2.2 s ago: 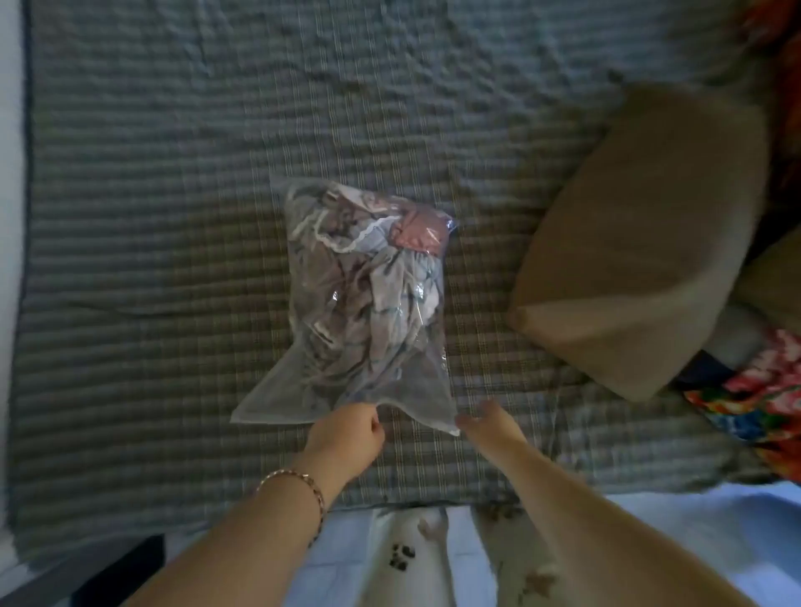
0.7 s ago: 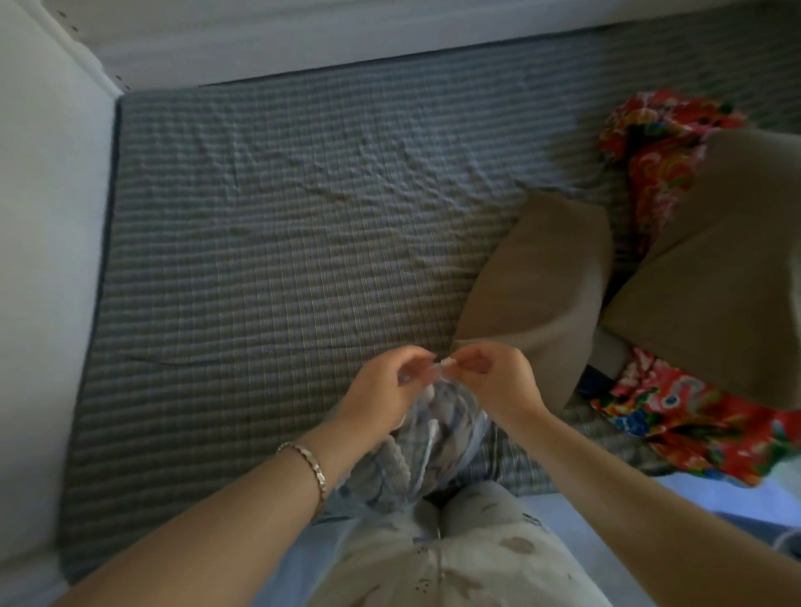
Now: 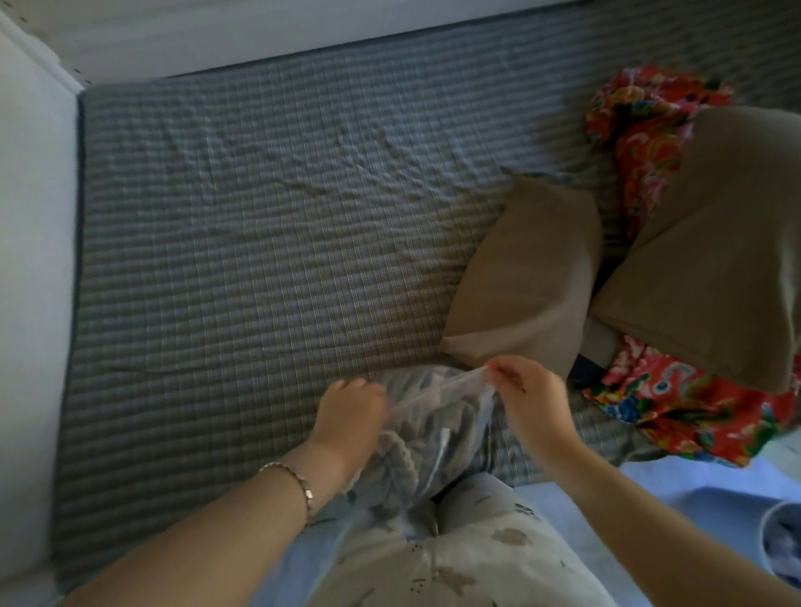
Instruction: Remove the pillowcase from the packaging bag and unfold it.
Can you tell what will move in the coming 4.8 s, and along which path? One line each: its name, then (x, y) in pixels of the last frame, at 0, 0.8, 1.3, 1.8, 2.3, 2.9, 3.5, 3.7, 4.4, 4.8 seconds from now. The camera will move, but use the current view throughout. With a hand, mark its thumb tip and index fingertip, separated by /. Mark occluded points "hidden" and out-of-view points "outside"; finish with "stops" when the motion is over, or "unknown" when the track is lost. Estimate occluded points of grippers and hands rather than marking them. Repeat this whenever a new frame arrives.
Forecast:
clear plastic zip bag: (419, 432) (385, 455) (390, 464) (330, 495) (251, 391) (104, 426) stops
grey checked pillowcase with lace trim: (425, 432) (419, 442) (427, 433) (462, 434) (465, 345) (419, 460) (339, 381) (319, 399) (457, 343) (478, 405)
left hand: (385, 400)/(390, 397) (394, 404)/(386, 406) (386, 444)/(371, 381) (378, 431)/(333, 384) (235, 320)/(212, 247) (362, 384)/(368, 409) (331, 347)/(312, 365) (262, 313)/(238, 336) (316, 294)/(306, 234) (451, 396)/(454, 368)
right hand: (493, 367)/(482, 370) (421, 474)/(407, 434) (425, 468)/(412, 397) (463, 310)/(474, 352) (492, 334)/(499, 333) (411, 465)/(388, 497) (406, 390)/(384, 288) (365, 386)/(369, 369) (424, 349)/(439, 359) (442, 286)/(441, 322)

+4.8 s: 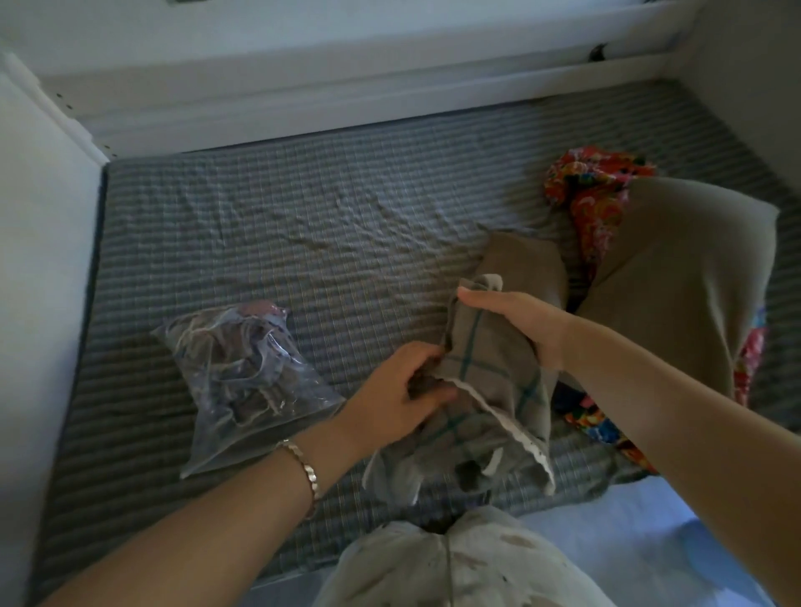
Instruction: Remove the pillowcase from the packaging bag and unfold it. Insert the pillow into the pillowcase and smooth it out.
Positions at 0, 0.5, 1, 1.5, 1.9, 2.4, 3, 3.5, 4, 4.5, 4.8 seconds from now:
grey checked pillowcase with lace trim: (476, 400) (405, 385) (456, 397) (465, 380) (469, 391) (420, 379) (413, 329) (412, 345) (421, 342) (407, 354) (399, 364)
small brown pillow: (526, 269) (526, 269) (526, 269) (526, 269) (526, 269) (526, 269) (526, 269) (526, 269) (519, 293) (548, 336) (530, 335)
left hand: (456, 381)/(457, 359) (414, 282)/(400, 274) (402, 334)/(411, 334) (441, 337)/(432, 321) (375, 319)/(367, 319) (406, 354)/(415, 320) (348, 330)/(361, 294) (380, 330)/(369, 294) (434, 333)/(423, 306) (443, 363)/(443, 357) (466, 362)/(439, 383)
right hand: (447, 293)/(445, 326) (467, 383)/(480, 339) (440, 357)/(453, 344) (522, 348)/(506, 355) (572, 363)/(567, 350) (482, 343)/(470, 327) (494, 316)/(493, 279) (415, 406)/(411, 396) (511, 324)/(532, 317) (561, 385)/(561, 368) (514, 358)/(533, 344)

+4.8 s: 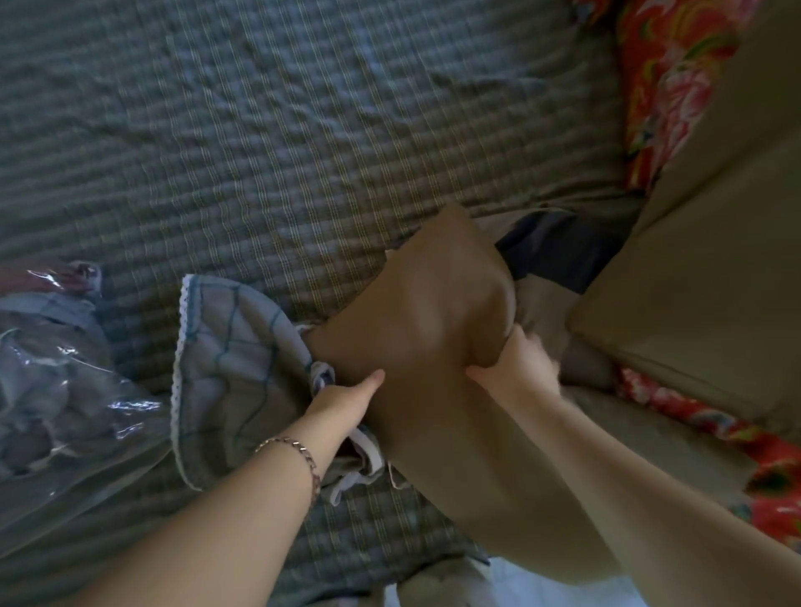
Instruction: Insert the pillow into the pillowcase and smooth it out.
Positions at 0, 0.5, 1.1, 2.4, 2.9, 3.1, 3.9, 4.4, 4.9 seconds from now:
grey checked pillowcase with lace trim: (257, 382) (260, 381) (223, 387) (307, 281) (314, 318) (328, 301) (349, 369) (349, 361) (305, 314)
small brown pillow: (469, 400) (455, 382) (426, 485) (401, 454) (385, 496) (375, 466) (404, 536) (383, 509) (371, 473)
left hand: (380, 369)/(342, 394) (377, 361)/(360, 389) (210, 334)/(256, 268) (151, 344)/(147, 329) (294, 444)/(298, 438) (276, 383)/(297, 352) (293, 399)/(287, 384) (328, 300)/(328, 297) (288, 345)/(257, 320)
right hand: (468, 361)/(507, 327) (373, 421)/(459, 350) (457, 502)/(417, 454) (423, 420)/(432, 347) (367, 396)/(393, 374) (355, 396)/(432, 334) (451, 487)/(450, 462) (445, 433)/(446, 436) (441, 432)/(429, 422)

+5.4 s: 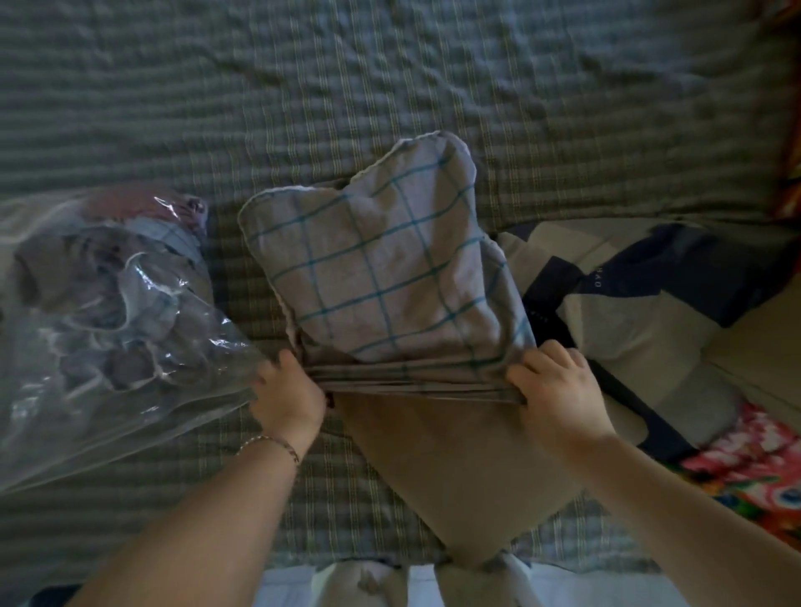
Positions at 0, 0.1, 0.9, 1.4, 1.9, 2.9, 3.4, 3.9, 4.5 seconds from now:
grey checked pillowcase with lace trim: (382, 275) (388, 281) (395, 286) (406, 284) (414, 289) (509, 246) (290, 122) (406, 361) (405, 356)
small brown pillow: (451, 457) (451, 457) (471, 449) (518, 438) (563, 440) (544, 404) (354, 358) outside outside
left hand: (306, 386)/(295, 358) (333, 403)/(325, 380) (398, 399)/(436, 418) (437, 369)/(456, 309) (477, 412)/(496, 389) (418, 442)/(411, 479) (151, 176)/(170, 293) (527, 453)/(531, 452) (367, 334)/(369, 334)
right hand: (525, 393)/(518, 395) (545, 390)/(536, 383) (414, 515)/(518, 415) (530, 451)/(534, 429) (573, 357)/(549, 325) (714, 239)/(749, 197) (487, 347)/(459, 287) (595, 398)/(577, 387) (449, 373)/(463, 362)

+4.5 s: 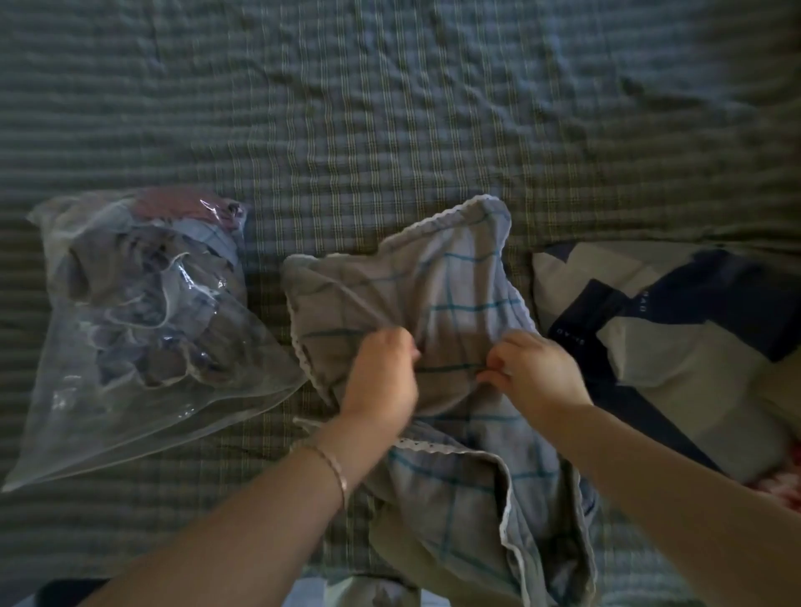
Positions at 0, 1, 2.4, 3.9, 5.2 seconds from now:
grey checked pillowcase with lace trim: (438, 369) (439, 376) (469, 259) (465, 302) (469, 303)
small brown pillow: (400, 544) (453, 581) (512, 427) (512, 427) (477, 453)
left hand: (403, 344)/(404, 344) (424, 464)/(422, 471) (401, 356)/(403, 339) (341, 422)/(338, 432) (415, 431)/(408, 413)
right hand: (482, 389)/(498, 379) (568, 457)/(567, 465) (470, 462)/(452, 454) (605, 454)/(617, 442) (488, 411)/(511, 421)

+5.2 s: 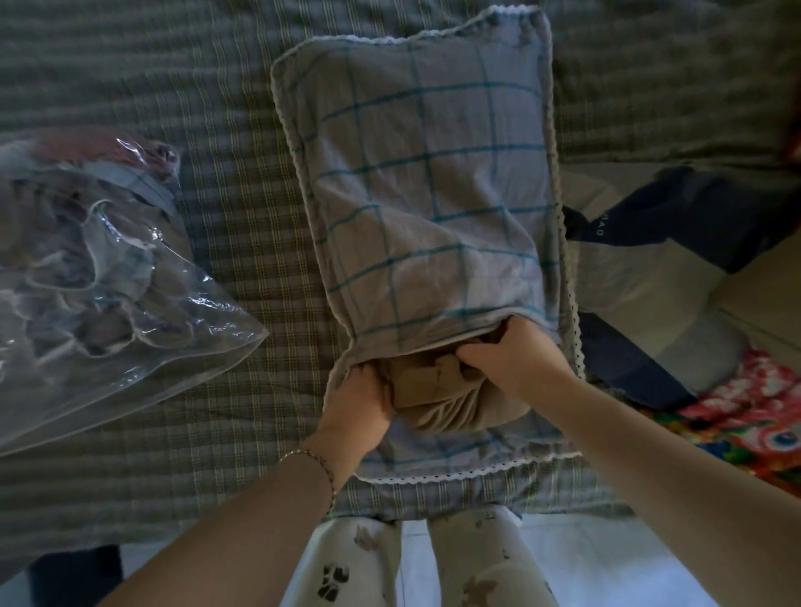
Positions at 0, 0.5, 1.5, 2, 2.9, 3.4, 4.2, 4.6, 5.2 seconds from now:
grey checked pillowcase with lace trim: (432, 238) (429, 235) (442, 252) (440, 254) (445, 255) (437, 260) (425, 253) (425, 258) (438, 256)
small brown pillow: (444, 388) (432, 391) (425, 401) (458, 407) (458, 407) (458, 407) hidden hidden hidden
left hand: (384, 376)/(377, 359) (418, 507)/(417, 493) (366, 468)/(353, 476) (402, 434)/(382, 447) (491, 409)/(463, 414) (345, 379)/(337, 374) (329, 380)/(328, 368) (330, 377)/(328, 363) (458, 388)/(464, 378)
right hand: (454, 347)/(478, 355) (444, 346)/(466, 327) (437, 412)/(449, 395) (453, 452)/(479, 466) (567, 426)/(568, 410) (467, 393)/(466, 378) (327, 375)/(337, 368) (355, 369)/(359, 382) (508, 365)/(506, 373)

